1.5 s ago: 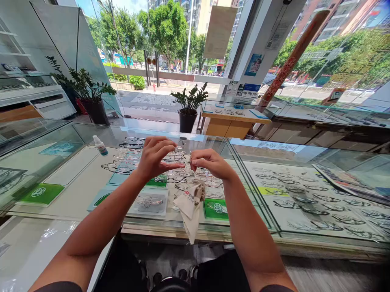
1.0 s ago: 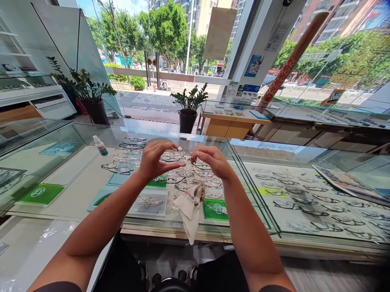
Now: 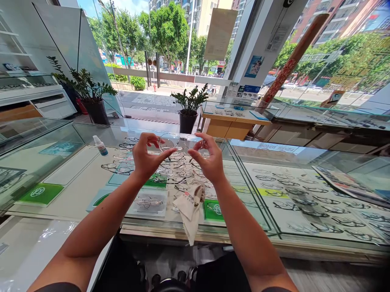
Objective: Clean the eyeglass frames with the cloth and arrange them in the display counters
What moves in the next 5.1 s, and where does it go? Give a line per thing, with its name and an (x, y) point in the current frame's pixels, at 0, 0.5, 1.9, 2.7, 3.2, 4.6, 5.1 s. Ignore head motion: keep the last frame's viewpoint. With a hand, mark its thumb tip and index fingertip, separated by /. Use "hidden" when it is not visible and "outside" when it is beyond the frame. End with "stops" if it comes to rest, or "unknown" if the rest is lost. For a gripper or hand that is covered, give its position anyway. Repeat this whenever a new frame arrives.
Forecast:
right hand: (187, 150)/(193, 136) (186, 148)/(192, 137) (184, 150)/(186, 139) (188, 150)/(195, 133) (188, 148)/(195, 130) (205, 139)/(197, 134) (205, 139)/(196, 138)

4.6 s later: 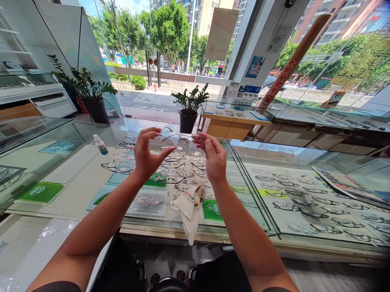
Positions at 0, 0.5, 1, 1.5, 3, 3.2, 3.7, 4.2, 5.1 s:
thin metal eyeglasses with dark temple tips: (179, 140) (180, 142) (180, 144) (182, 152) (183, 139) (169, 136) hidden hidden hidden
left hand: (176, 148)/(160, 136) (177, 150)/(160, 137) (178, 152)/(164, 138) (180, 157)/(171, 141) (171, 143)/(170, 146) (160, 138)/(159, 141) (139, 134)/(140, 132) (139, 136)/(137, 133) (139, 136)/(142, 133)
right hand: (206, 139)/(197, 134) (205, 139)/(197, 138) (197, 144)/(193, 141) (188, 151)/(186, 156) (192, 148)/(200, 159) (197, 146)/(207, 158) (188, 152)/(199, 164) (181, 158)/(194, 167) (183, 154)/(195, 166)

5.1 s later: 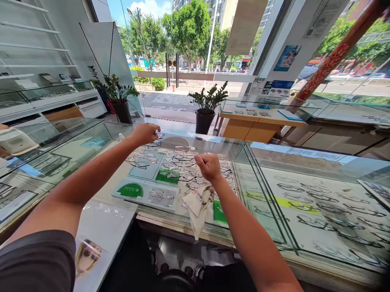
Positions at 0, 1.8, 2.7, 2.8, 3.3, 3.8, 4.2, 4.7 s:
thin rose-gold eyeglasses: hidden hidden (236, 170) (234, 163) (113, 249) (107, 220) (128, 194) (131, 190)
left hand: (155, 135)/(159, 132) (220, 183)/(217, 177) (226, 167)/(226, 169) (226, 162)/(226, 164) (113, 218)/(114, 212) (102, 211)/(104, 213) (129, 188)/(128, 192) (131, 188)/(130, 191)
right hand: (194, 154)/(206, 166) (241, 135)/(240, 152) (289, 140)/(270, 150) (292, 143)/(274, 152) (259, 138)/(254, 149) (221, 140)/(225, 154) (210, 141)/(219, 158) (209, 142)/(218, 159)

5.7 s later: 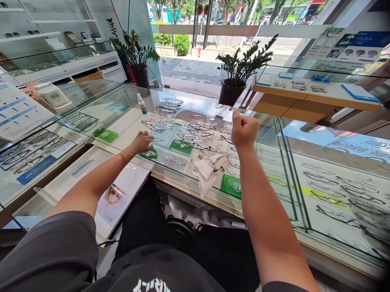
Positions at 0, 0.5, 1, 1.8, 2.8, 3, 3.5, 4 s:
dark thin-rimmed eyeglasses: hidden hidden hidden hidden (231, 141) (233, 141) (232, 144) (151, 183)
left hand: (152, 146)/(154, 142) (159, 146)/(158, 145) (158, 145)/(157, 145) (132, 195)/(133, 194) (231, 140)/(230, 137) (229, 140)/(228, 139) (225, 143)/(224, 143) (144, 178)/(143, 184)
right hand: (234, 108)/(241, 130) (235, 108)/(241, 129) (235, 110)/(241, 130) (274, 117)/(276, 115) (279, 141)/(284, 141) (279, 140)/(284, 141) (278, 140)/(285, 141) (271, 142)/(286, 140)

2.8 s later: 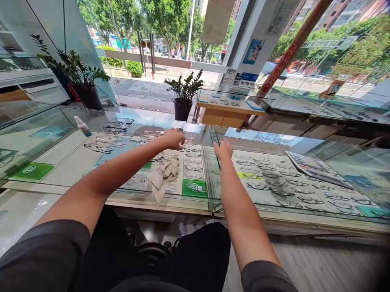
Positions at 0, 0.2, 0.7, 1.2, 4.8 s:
dark thin-rimmed eyeglasses: (182, 149) (184, 149) (179, 152) (99, 212) (110, 155)
left hand: (182, 148)/(180, 146) (181, 149)/(180, 148) (174, 152)/(173, 153) (90, 210)/(89, 216) (115, 158)/(115, 157)

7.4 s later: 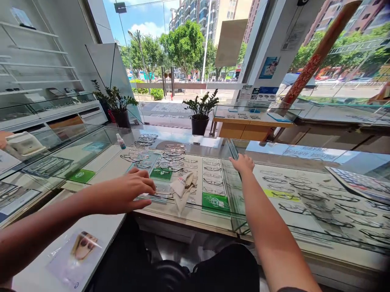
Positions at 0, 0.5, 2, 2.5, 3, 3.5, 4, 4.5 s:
light wire-rimmed eyeglasses: (157, 195) (118, 214) hidden hidden hidden hidden hidden hidden
left hand: (155, 202)/(155, 204) (107, 217)/(115, 221) unknown

